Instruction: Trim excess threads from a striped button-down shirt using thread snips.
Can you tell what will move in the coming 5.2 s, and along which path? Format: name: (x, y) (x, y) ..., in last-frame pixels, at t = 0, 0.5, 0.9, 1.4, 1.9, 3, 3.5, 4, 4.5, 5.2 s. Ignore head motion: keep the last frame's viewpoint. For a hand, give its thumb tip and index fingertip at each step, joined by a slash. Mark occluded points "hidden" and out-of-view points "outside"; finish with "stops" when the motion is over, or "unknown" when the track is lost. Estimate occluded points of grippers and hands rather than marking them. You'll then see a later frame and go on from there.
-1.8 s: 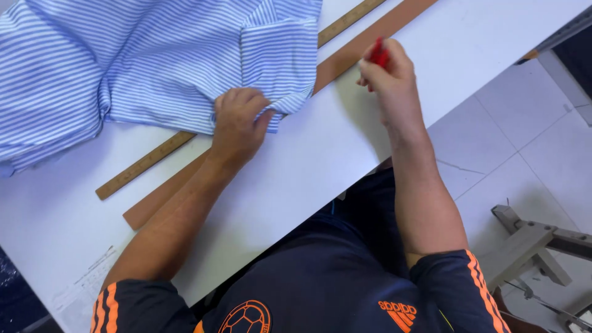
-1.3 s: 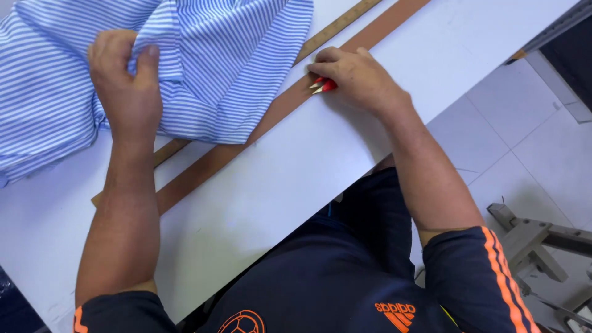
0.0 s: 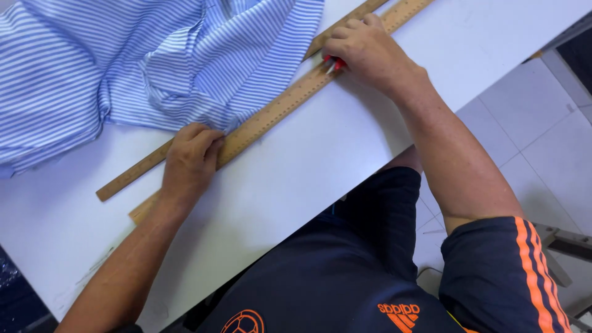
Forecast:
blue and white striped shirt: (157, 69) (132, 80) (162, 95) (176, 106) (174, 105) (158, 106) (159, 115) (159, 112) (163, 110) (168, 111)
red thread snips: (335, 64) (333, 97) (316, 93) (353, 63) (332, 74) (321, 88) (330, 100) (306, 138) (308, 142) (310, 143)
wide wooden ruler: (303, 91) (286, 102) (308, 91) (328, 34) stops
left hand: (218, 140)/(221, 137) (204, 102)/(211, 109) (97, 18)/(97, 13) (270, 159)/(271, 160) (230, 78)/(240, 64) (272, 131)/(284, 119) (281, 131)/(285, 129) (284, 128)/(287, 131) (284, 128)/(292, 130) (287, 131)/(295, 130)
right hand: (339, 51)/(334, 59) (332, 81)/(312, 80) (315, 88)/(302, 71) (332, 62)/(326, 48) (324, 80)/(319, 57) (299, 103)/(287, 75) (310, 112)/(307, 75) (296, 144)/(298, 131) stops

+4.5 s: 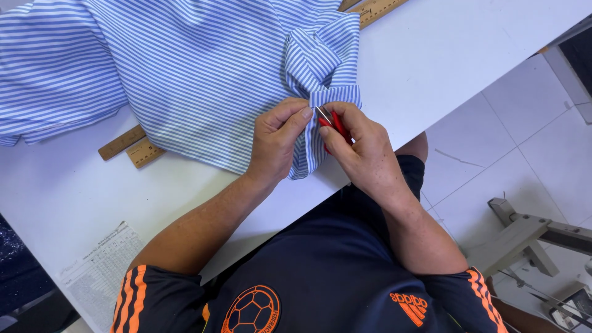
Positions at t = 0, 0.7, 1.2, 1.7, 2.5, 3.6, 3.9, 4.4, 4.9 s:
red thread snips: (334, 124) (336, 125) (333, 124) (340, 135) (339, 125) (340, 122) (340, 122) (343, 118) (335, 121)
left hand: (309, 108)/(317, 110) (311, 111)/(320, 111) (313, 111)/(322, 110) (318, 115)/(324, 113) (310, 110)/(318, 108) (311, 112)/(319, 108) (313, 113)/(320, 109) (312, 113)/(321, 110) (304, 106)/(308, 101)
right hand: (324, 127)/(323, 111) (325, 128)/(324, 110) (324, 127)/(325, 111) (340, 114)/(320, 120) (328, 121)/(322, 115) (328, 123)/(326, 114) (329, 122)/(327, 113) (334, 116)/(334, 106) (323, 122)/(321, 110)

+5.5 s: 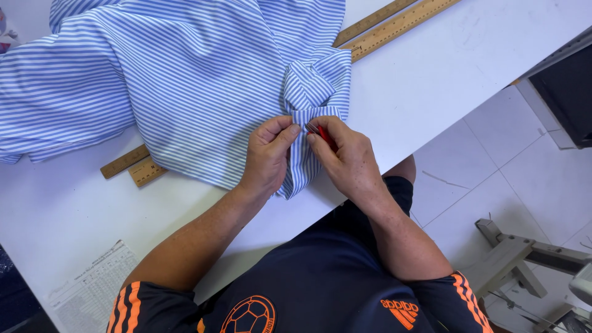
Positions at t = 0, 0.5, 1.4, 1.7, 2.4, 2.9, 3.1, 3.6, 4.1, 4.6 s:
red thread snips: (323, 135) (323, 135) (332, 128) (325, 124) (323, 134) (322, 137) (319, 140) (346, 116) (336, 114) (322, 137)
right hand: (311, 136)/(310, 126) (312, 132)/(310, 126) (323, 122)/(319, 98) (315, 122)/(310, 117) (311, 133)/(310, 125) (310, 131)/(310, 116) (309, 137)/(310, 122) (324, 115)/(330, 76) (319, 115)/(326, 86) (308, 139)/(310, 123)

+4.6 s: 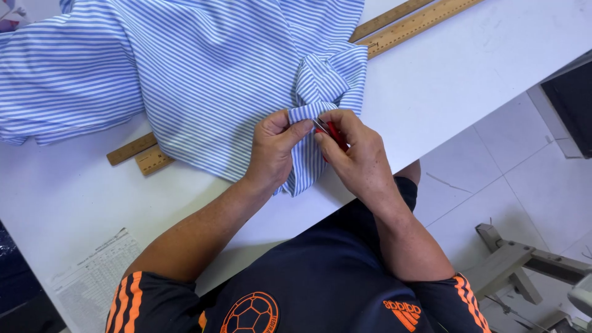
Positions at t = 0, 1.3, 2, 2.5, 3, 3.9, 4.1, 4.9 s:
red thread snips: (332, 134) (333, 132) (334, 138) (351, 118) (350, 112) (336, 134) (335, 134) (338, 145)
left hand: (311, 121)/(312, 111) (311, 123)/(314, 110) (318, 126)/(321, 125) (319, 131)/(318, 125) (309, 125)/(308, 118) (310, 126)/(312, 113) (312, 126)/(315, 115) (319, 131)/(317, 130)
right hand: (319, 135)/(321, 119) (319, 132)/(322, 115) (325, 135)/(326, 118) (335, 120)/(345, 91) (337, 114)/(343, 91) (324, 136)/(325, 117) (322, 134)/(324, 115) (328, 135)/(328, 116)

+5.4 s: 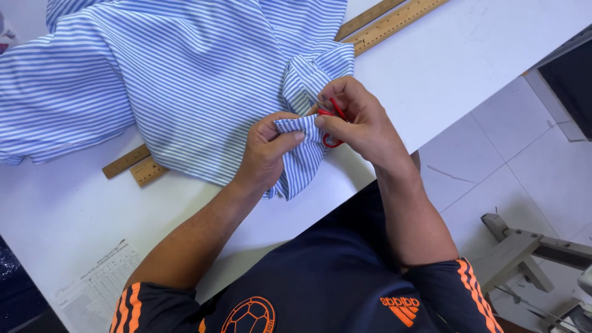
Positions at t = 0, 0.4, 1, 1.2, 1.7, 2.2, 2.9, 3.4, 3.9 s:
red thread snips: (334, 116) (336, 113) (330, 129) (325, 133) (325, 134) (324, 134) (324, 137) (327, 139) (335, 117)
left hand: (304, 137)/(302, 123) (302, 131)/(299, 127) (296, 124)/(296, 121) (297, 123)/(296, 121) (296, 125)/(296, 120) (298, 125)/(298, 120) (303, 127)/(305, 122) (309, 129)/(304, 129) (307, 134)/(306, 128)
right hand: (313, 120)/(318, 97) (317, 119)/(319, 97) (318, 133)/(318, 114) (312, 135)/(312, 118) (311, 133)/(311, 117) (310, 133)/(311, 116) (313, 134)/(313, 116) (316, 133)/(316, 115) (321, 123)/(329, 99)

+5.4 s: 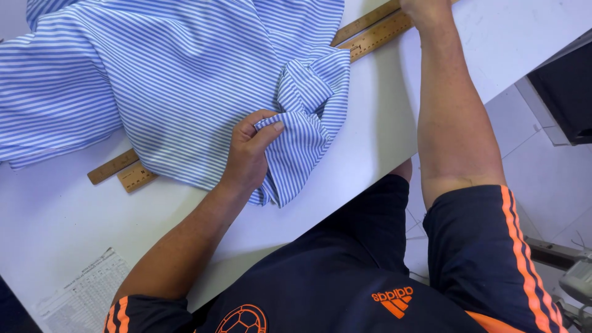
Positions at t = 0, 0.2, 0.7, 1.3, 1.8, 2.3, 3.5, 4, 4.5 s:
blue and white striped shirt: (180, 95) (180, 93) (177, 98) (170, 100) (174, 100) stops
red thread snips: hidden (374, 38) (336, 100) (326, 139) (322, 138) (319, 138) (321, 143) (322, 139) (321, 139)
left hand: (281, 122)/(285, 121) (285, 122)/(287, 119) (283, 128)/(286, 130) (286, 121)/(291, 117) (291, 127)/(293, 116) stops
right hand: outside (345, 52)/(338, 43) (307, 113)/(306, 113) (310, 141)/(310, 128) (307, 137)/(309, 127) (303, 137)/(306, 125) (309, 134)/(315, 116) (307, 140)/(310, 127) (305, 138)/(309, 126)

